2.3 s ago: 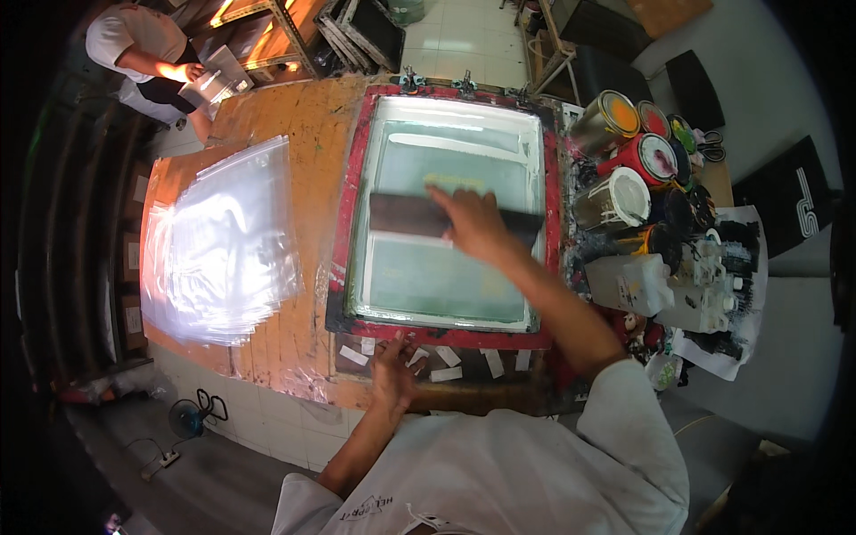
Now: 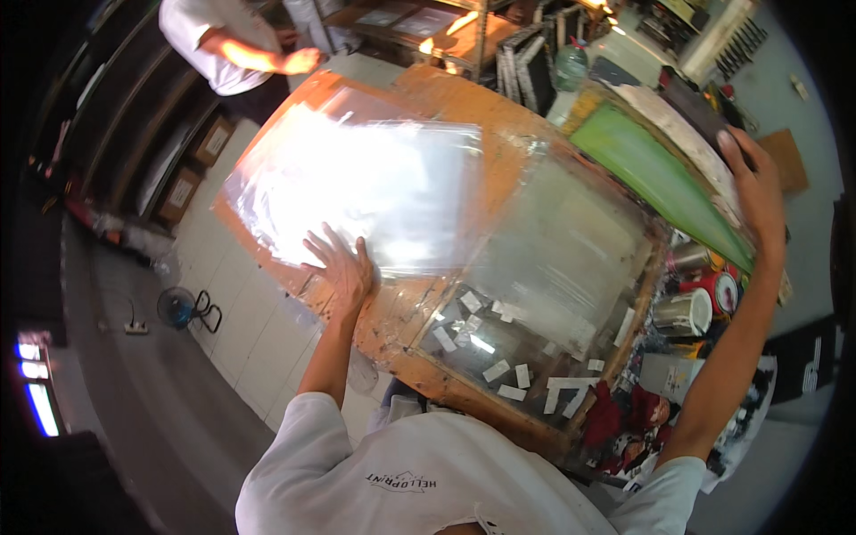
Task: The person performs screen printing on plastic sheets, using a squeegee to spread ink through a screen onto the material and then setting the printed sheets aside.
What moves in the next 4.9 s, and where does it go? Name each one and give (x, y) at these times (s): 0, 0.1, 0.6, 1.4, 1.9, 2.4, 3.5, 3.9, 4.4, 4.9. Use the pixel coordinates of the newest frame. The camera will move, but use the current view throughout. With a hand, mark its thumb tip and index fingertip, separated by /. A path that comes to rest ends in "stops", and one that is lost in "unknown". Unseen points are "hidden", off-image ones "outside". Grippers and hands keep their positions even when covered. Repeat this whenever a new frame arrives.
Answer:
dark squeegee: (702, 118) (702, 118) hidden hidden (620, 303) (609, 194) (566, 288) (602, 213) (579, 327) (620, 269)
red-framed printing screen: (669, 171) (667, 172) (703, 198) (706, 216) (636, 260) (574, 261) (576, 266) (571, 265) (595, 262) (669, 175)
clear plastic bag: (381, 198) (401, 197) (727, 272) (713, 305) hidden hidden hidden hidden hidden (624, 257)
left hand: (366, 237)/(331, 222) (408, 231)/(383, 203) (577, 321)/(590, 292) (548, 338)/(552, 306) (528, 349)/(529, 315) (490, 346)/(491, 346) (487, 341)/(492, 339) (489, 347)/(491, 344) (514, 342)/(511, 330) (577, 178)/(576, 175)
right hand: (723, 138)/(730, 133) (721, 140)/(728, 135) (724, 143)/(728, 178) (725, 132)/(723, 164) (595, 296)/(620, 259) (606, 200)/(603, 171) (560, 290)/(562, 259) (590, 218)/(597, 183) (558, 330)/(575, 290) (722, 147)/(716, 189)

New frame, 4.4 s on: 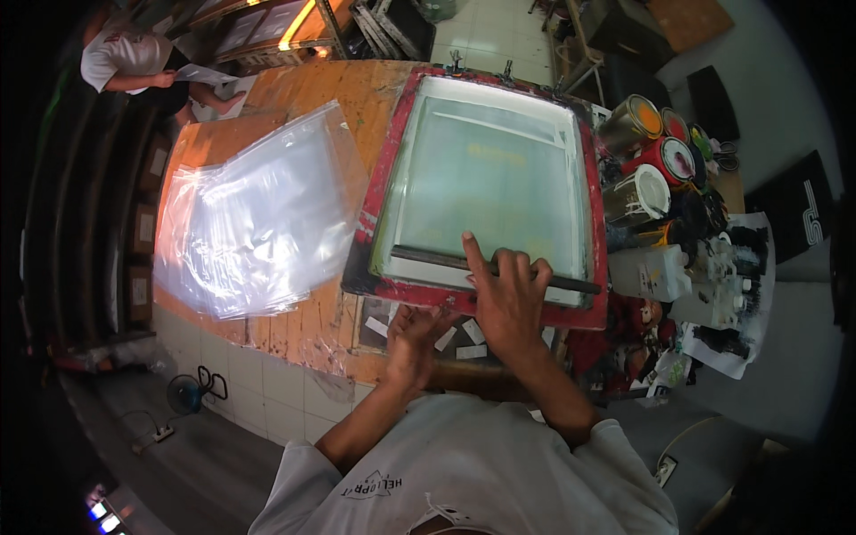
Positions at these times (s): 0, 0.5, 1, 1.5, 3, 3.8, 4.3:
dark squeegee: (495, 270) (505, 192) (513, 86) outside hidden (485, 261) (484, 236)
red-framed printing screen: (488, 190) (479, 57) (524, 44) (495, 48) (579, 80) (490, 193) (488, 192)
clear plastic bag: hidden (493, 181) (497, 163) (197, 203) (347, 109) hidden hidden
clear plastic bag: hidden hidden hidden (285, 217) (484, 200) hidden hidden
left hand: (435, 310)/(430, 297) (442, 106)/(444, 103) (441, 113)/(442, 107) (197, 225)/(180, 230) (492, 279)/(490, 250) (426, 296)/(433, 295) (428, 300)/(430, 299)
right hand: (476, 280)/(469, 234) outside/(573, 40) outside outside outside (477, 268)/(464, 230) (478, 243)/(463, 210)

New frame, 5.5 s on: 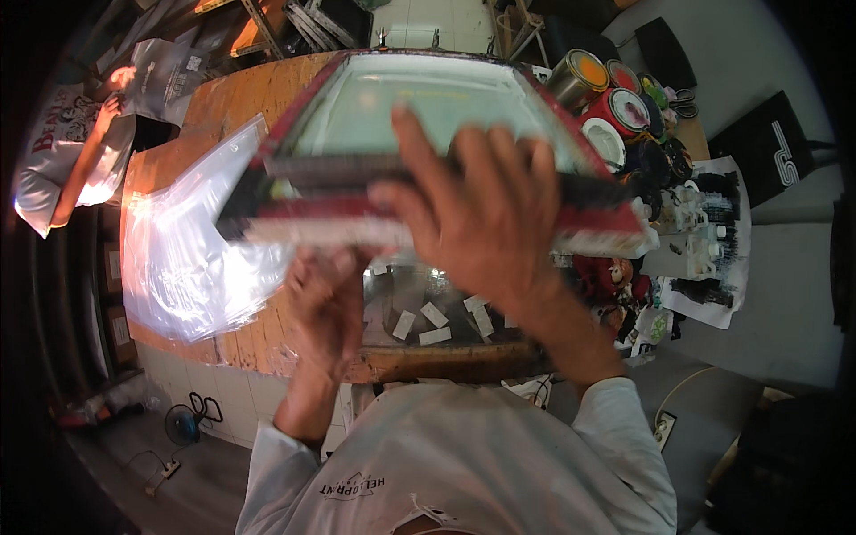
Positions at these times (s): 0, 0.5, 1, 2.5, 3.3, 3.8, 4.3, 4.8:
dark squeegee: (441, 177) hidden hidden hidden (442, 220) (433, 82) (432, 235) (433, 249)
red-framed printing screen: (435, 134) (449, 74) (463, 23) (477, 28) (435, 148) (424, 168) stops
clear plastic bag: hidden (428, 178) (371, 164) (282, 77) hidden hidden hidden hidden
left hand: (326, 276)/(337, 232) (368, 109)/(359, 97) (251, 157)/(250, 155) (444, 258)/(435, 227) (373, 308)/(373, 274) (381, 306)/(388, 303) (386, 300)/(392, 295) (378, 293)/(385, 283)

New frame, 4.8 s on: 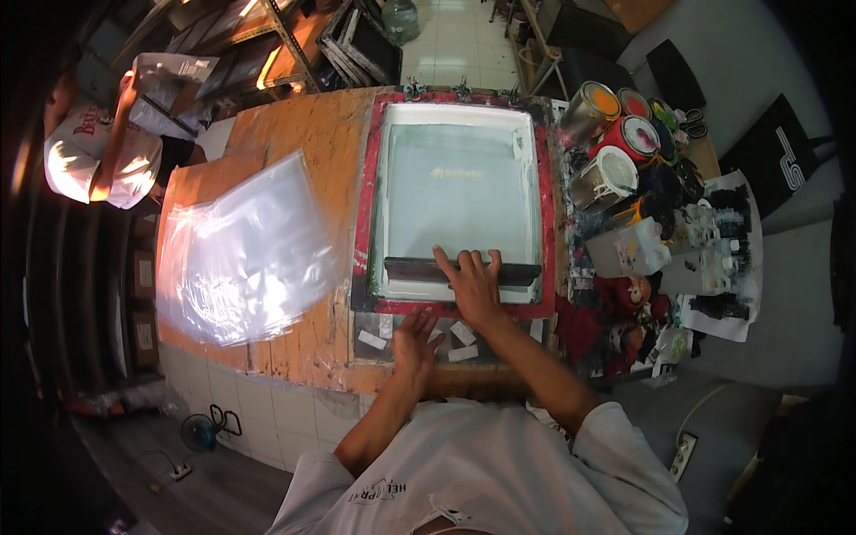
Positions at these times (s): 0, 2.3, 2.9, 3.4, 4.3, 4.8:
dark squeegee: (463, 272) hidden outside hidden hidden (470, 263)
red-framed printing screen: (459, 201) (497, 66) (459, 53) (483, 60) (470, 64) (461, 195)
clear plastic bag: hidden (406, 198) (208, 175) (208, 175) hidden hidden
clear plastic bag: hidden hidden (245, 258) (470, 195) (470, 201) hidden
left hand: (410, 312)/(417, 305) (311, 169)/(304, 166) (358, 262)/(343, 238) (502, 261)/(494, 225) (476, 283)/(468, 254) (406, 312)/(420, 307)
right hand: (457, 275)/(439, 246) outside outside outside outside (457, 271)/(444, 233)

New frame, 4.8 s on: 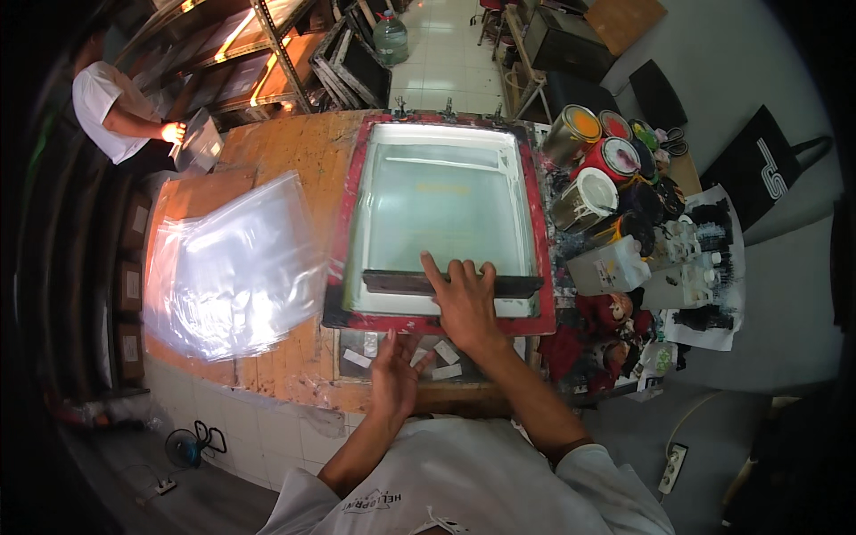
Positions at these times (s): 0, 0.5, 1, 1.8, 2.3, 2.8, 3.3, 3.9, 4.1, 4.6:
dark squeegee: (452, 284) (444, 296) (446, 165) (453, 204) (446, 124) (439, 55) (432, 3) (425, 15) (431, 29) (447, 68)
red-framed printing screen: (444, 218) (440, 224) (437, 225) (448, 182) (445, 143) (442, 109) (439, 79) (429, 85) (413, 92) (490, 98)
clear plastic bag: hidden hidden hidden hidden (438, 242) (439, 231) (311, 225) (203, 195) stops
clear plastic bag: hidden hidden hidden hidden hidden hidden hidden (307, 253) (408, 230) (451, 222)
left hand: (390, 331)/(403, 327) (397, 327)/(404, 326) (398, 335)/(403, 335) (355, 272)/(362, 254) (385, 168)/(382, 159) (395, 165)/(393, 156) (240, 232)/(236, 230) (383, 282)/(361, 255) (449, 273)/(436, 241) (457, 295)/(446, 266)
right hand: (440, 291)/(428, 254) (439, 300)/(420, 272) (437, 172)/(426, 141) (412, 215)/(431, 148) unknown

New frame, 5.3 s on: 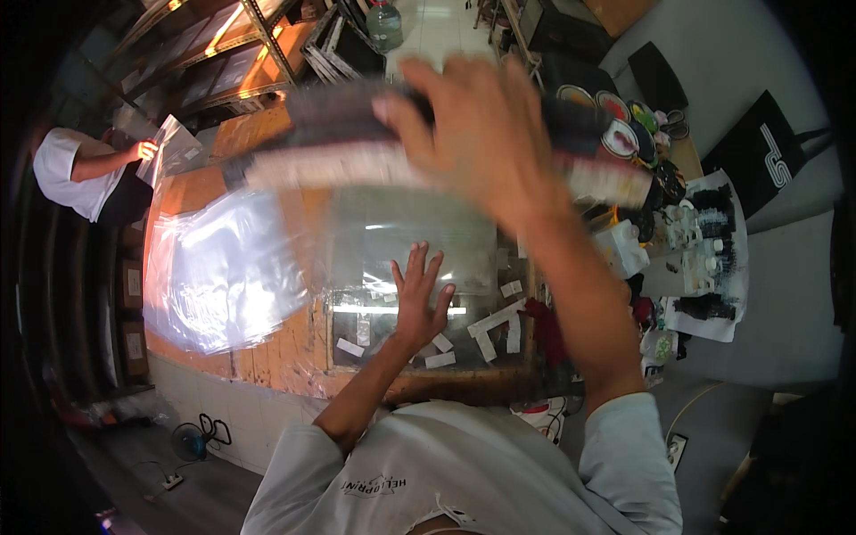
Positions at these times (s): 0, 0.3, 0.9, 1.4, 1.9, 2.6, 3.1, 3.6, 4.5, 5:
dark squeegee: (448, 114) (444, 232) (430, 166) (438, 289) (436, 196) (440, 267) (432, 107) (421, 62) (404, 3) hidden
red-framed printing screen: (435, 140) (431, 204) (425, 208) (431, 210) (434, 209) (428, 203) (416, 131) (388, 40) (411, 72) (457, 71)
clear plastic bag: (415, 241) hidden hidden hidden hidden hidden (412, 220) (428, 205) (187, 197) (187, 197)
clear plastic bag: hidden hidden hidden hidden hidden hidden hidden hidden (252, 261) (432, 211)
left hand: (446, 289)/(436, 253) (383, 323)/(396, 319) (397, 328)/(401, 325) (395, 320)/(401, 312) (394, 325)/(400, 321) (390, 324)/(393, 322) (355, 190)/(362, 174) (387, 151)/(383, 142) (326, 263)/(309, 242) (479, 264)/(473, 231)
right hand: (391, 113)/(416, 74) (446, 237)/(428, 209) (434, 174)/(409, 150) (437, 294)/(415, 263) (431, 201)/(414, 175) (440, 276)/(413, 237) (391, 116)/(419, 75) outside/(449, 12) outside outside/(434, 17)

